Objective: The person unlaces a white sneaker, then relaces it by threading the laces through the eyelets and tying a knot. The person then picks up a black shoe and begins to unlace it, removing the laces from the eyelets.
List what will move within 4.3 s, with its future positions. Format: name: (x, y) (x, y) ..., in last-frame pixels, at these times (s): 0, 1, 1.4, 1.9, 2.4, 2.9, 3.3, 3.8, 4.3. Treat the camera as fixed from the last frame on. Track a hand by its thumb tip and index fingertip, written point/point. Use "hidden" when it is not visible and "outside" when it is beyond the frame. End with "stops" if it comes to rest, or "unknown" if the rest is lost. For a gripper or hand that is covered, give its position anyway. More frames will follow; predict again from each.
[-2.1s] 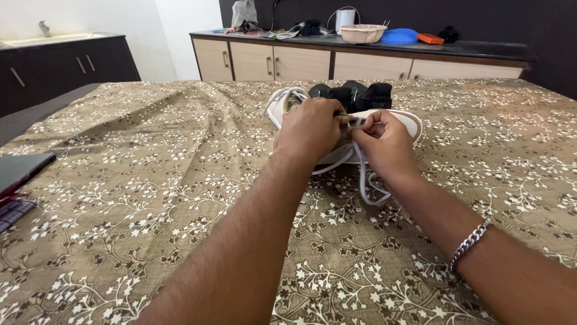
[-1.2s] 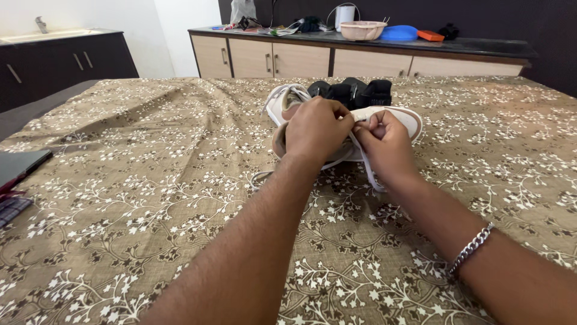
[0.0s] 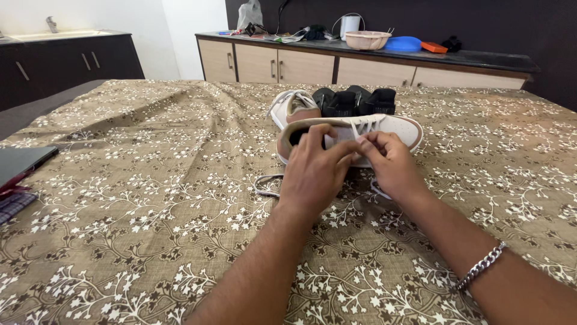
white shoelace: (359, 134) (347, 150) (352, 147) (339, 154) (344, 152) (338, 155) (341, 158) (330, 163) (339, 157)
left hand: (352, 159)/(354, 149) (322, 164)/(326, 155) (326, 163)/(328, 153) (330, 159)/(325, 154) (325, 161)/(327, 154) (331, 160)/(327, 152) (335, 162)/(332, 152) (331, 154)/(326, 147) (326, 158)/(325, 149)
right hand: (363, 141)/(358, 145) (345, 154)/(360, 164) (347, 153)/(353, 156) (324, 194)/(328, 193) (338, 164)/(342, 163) (325, 206)/(330, 208) (341, 155)/(348, 166) (320, 193)/(320, 195) (337, 159)/(344, 176)

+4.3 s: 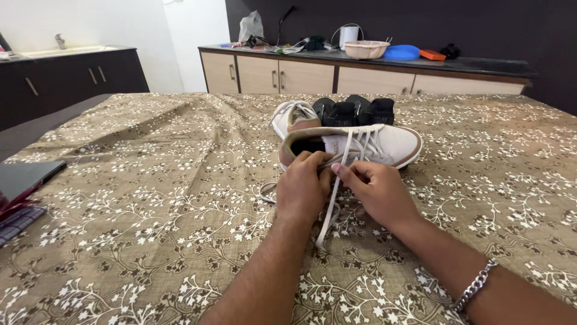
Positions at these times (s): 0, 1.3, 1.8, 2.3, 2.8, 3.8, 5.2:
white shoelace: (341, 167) (334, 175) (357, 164) (427, 131) (388, 146) (395, 156) (373, 148)
left hand: (328, 168)/(327, 160) (323, 167)/(324, 158) (339, 187)/(322, 151) (333, 176)/(329, 159) (335, 183)/(322, 161) (336, 158)/(337, 175) (328, 184)/(312, 192)
right hand: (339, 169)/(347, 186) (325, 223)/(331, 228) (364, 165)/(356, 175) (489, 113)/(478, 110) (416, 118)/(409, 125) (464, 138)/(450, 145) (338, 204)/(339, 199)

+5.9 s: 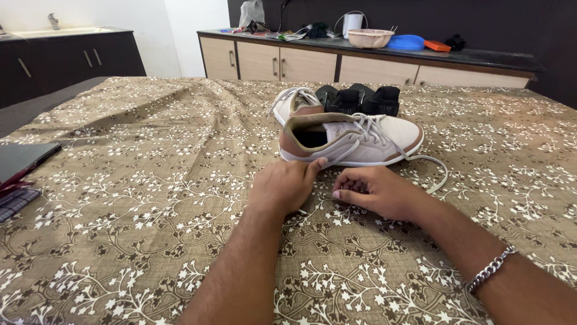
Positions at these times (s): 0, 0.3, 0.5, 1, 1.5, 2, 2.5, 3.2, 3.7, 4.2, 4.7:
white shoelace: (374, 135) (371, 135) (369, 134) (361, 137) (417, 160) (360, 153) (354, 154) (357, 141) stops
left hand: (320, 159)/(304, 173) (313, 142)/(308, 169) (312, 132)/(317, 166) (314, 135)/(318, 163) (330, 154)/(342, 129) (329, 165)/(336, 155) (326, 141)/(330, 118) (334, 139)/(336, 131) stops
right hand: (336, 196)/(337, 194) (324, 214)/(328, 199) (316, 205)/(317, 179) (338, 154)/(334, 149) (514, 104)/(497, 107) (364, 144)/(361, 141) (356, 153)/(351, 146) (348, 148)/(345, 152) (347, 147)/(342, 149) (346, 144)/(338, 142) (346, 146)/(339, 143)

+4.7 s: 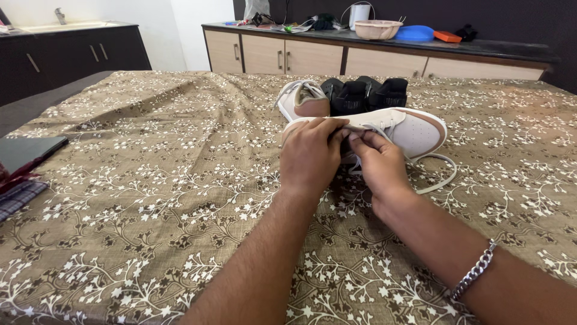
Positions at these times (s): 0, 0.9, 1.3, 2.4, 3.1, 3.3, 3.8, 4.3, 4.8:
white shoelace: (368, 131) (368, 130) (366, 129) (370, 126) (354, 151) (354, 144) (344, 112) (312, 101) (355, 116)
left hand: (343, 130)/(341, 123) (344, 125)/(346, 121) (344, 127)/(344, 120) (345, 128)/(346, 117) (351, 112)/(346, 113) (348, 99)/(342, 102) (269, 65)/(281, 63) (182, 70)/(197, 71) (155, 109)/(151, 105)
right hand: (354, 138)/(347, 136) (349, 136)/(344, 135) (352, 133)/(344, 133) (351, 129)/(345, 128) (366, 138)/(375, 137) (374, 137)/(388, 122) (363, 147)/(362, 131) (362, 156)/(367, 129) (367, 153)/(364, 126)

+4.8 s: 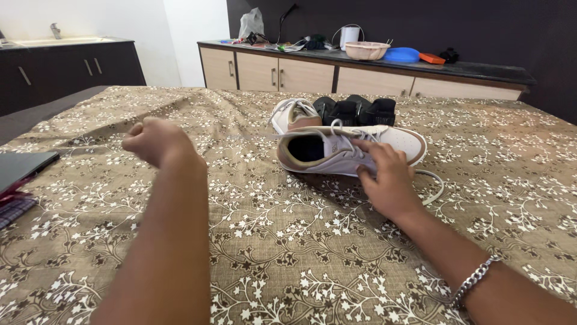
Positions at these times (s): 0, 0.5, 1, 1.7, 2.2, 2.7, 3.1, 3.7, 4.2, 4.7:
white sneaker with tan trim: (352, 152) (347, 152) (350, 153) (348, 153) (348, 152) (349, 151) (349, 151) (350, 154) (357, 149) (363, 145)
white shoelace: (347, 135) (357, 141) (367, 143) (366, 142) (368, 141) (360, 143) (364, 145) (367, 142) (361, 143) (362, 143)
left hand: (153, 127)/(150, 124) (414, 202)/(388, 185) (412, 208)/(392, 191) (412, 215)/(401, 207) (381, 203)/(379, 184) (342, 153)/(332, 149) (357, 158)/(339, 137) (344, 163)/(348, 155) (346, 162)/(348, 159) (353, 164)/(355, 159)
right hand: (359, 171)/(356, 145) (420, 127)/(422, 131) (415, 133)/(417, 137) (413, 136)/(416, 141) (401, 141)/(400, 144) (369, 159)/(360, 185) (371, 154)/(356, 156) (403, 131)/(394, 128) (371, 155)/(367, 150) (366, 157)/(372, 147)

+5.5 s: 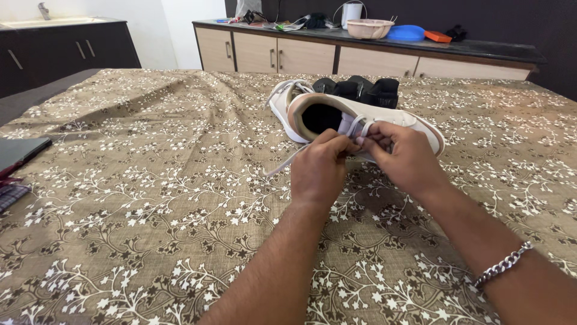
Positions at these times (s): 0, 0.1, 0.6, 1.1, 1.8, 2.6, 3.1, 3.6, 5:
white sneaker with tan trim: (365, 126) (367, 125) (365, 123) (362, 130) (353, 131) stops
white shoelace: (361, 127) (360, 128) (357, 125) (358, 129) (358, 130) (354, 137) (350, 143) (352, 143) (354, 172)
left hand: (359, 160)/(353, 150) (356, 162)/(352, 151) (335, 145)/(331, 133) (338, 153)/(331, 138) (334, 153)/(335, 144) (325, 157)/(333, 145) (327, 154)/(333, 139) stops
right hand: (362, 144)/(361, 137) (363, 145)/(362, 137) (360, 149)/(357, 136) (347, 157)/(351, 163) (353, 148)/(351, 151) (352, 145)/(359, 160) (336, 182)/(341, 187) (348, 151)/(356, 174) (348, 150)/(354, 164)

